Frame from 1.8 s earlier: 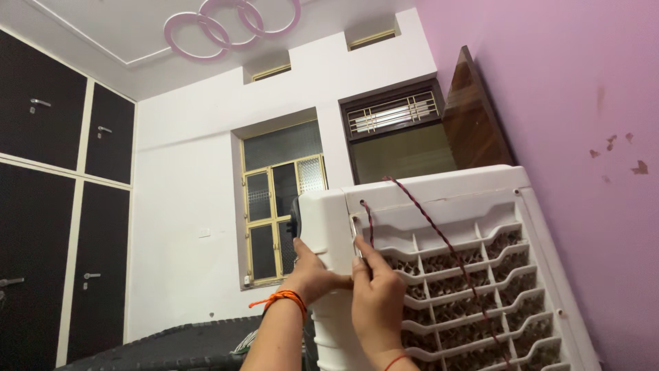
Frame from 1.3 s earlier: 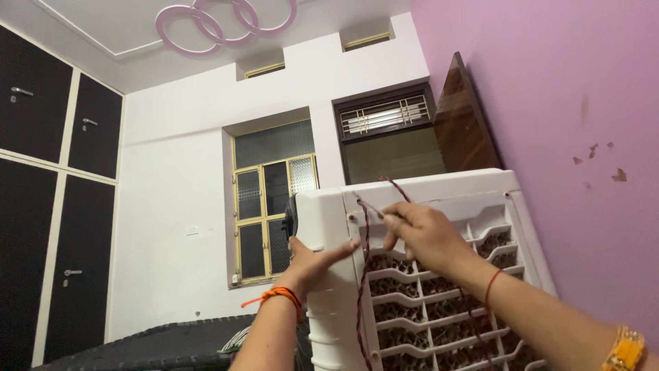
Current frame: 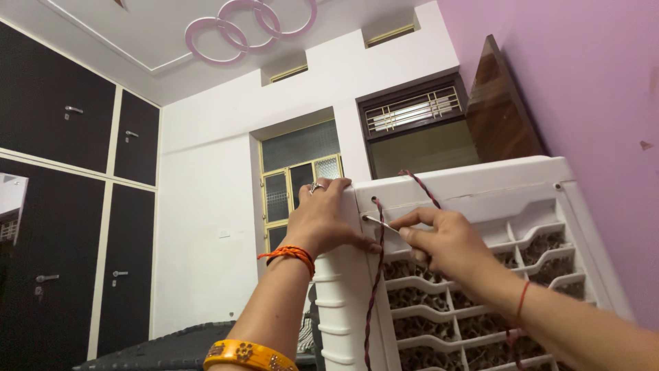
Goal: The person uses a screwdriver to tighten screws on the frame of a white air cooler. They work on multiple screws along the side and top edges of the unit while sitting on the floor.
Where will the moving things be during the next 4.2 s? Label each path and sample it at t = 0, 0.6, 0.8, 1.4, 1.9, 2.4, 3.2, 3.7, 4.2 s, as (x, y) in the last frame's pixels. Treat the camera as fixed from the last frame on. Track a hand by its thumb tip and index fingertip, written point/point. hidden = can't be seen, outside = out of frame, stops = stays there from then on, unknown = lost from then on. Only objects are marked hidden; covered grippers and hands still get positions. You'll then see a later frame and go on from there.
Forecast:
black-handled screwdriver: (402, 233) (404, 212) (402, 202) (399, 200) (401, 200) (403, 199) (387, 195) (400, 222) (405, 215)
left hand: (376, 255)/(345, 184) (375, 249)/(345, 190) (376, 247)/(341, 188) (380, 252)/(348, 183) (377, 235)/(353, 186) (377, 230)/(354, 188) (376, 229)/(353, 188) (375, 275)/(357, 176) (362, 219)/(348, 188)
right hand: (405, 231)/(393, 228) (406, 206)/(409, 205) (400, 204)/(405, 194) (403, 194)/(409, 196) (400, 197)/(406, 196) (401, 197)/(413, 194) (377, 203)/(397, 188) (377, 237)/(396, 225) (397, 215)/(419, 213)

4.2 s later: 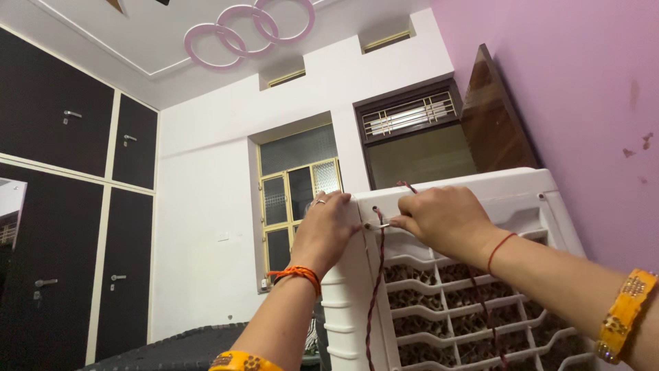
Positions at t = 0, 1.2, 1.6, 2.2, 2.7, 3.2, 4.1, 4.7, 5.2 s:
black-handled screwdriver: (402, 223) (417, 211) (368, 176) (396, 214) (397, 215) (386, 174) (369, 182) stops
left hand: (360, 226)/(347, 196) (376, 248)/(346, 191) (375, 258)/(347, 191) (354, 218)/(355, 220) (360, 225)/(362, 219) (368, 233)/(358, 232) (359, 228)/(353, 223) (360, 222)/(353, 235) (360, 215)/(357, 228)
right hand: (394, 223)/(415, 220) (356, 219)/(396, 224) (317, 155)/(352, 192) (388, 222)/(393, 219) (410, 217)/(395, 213) (392, 181)/(387, 171) (379, 188)/(371, 179) (369, 193)/(370, 187) (369, 192)/(372, 188)

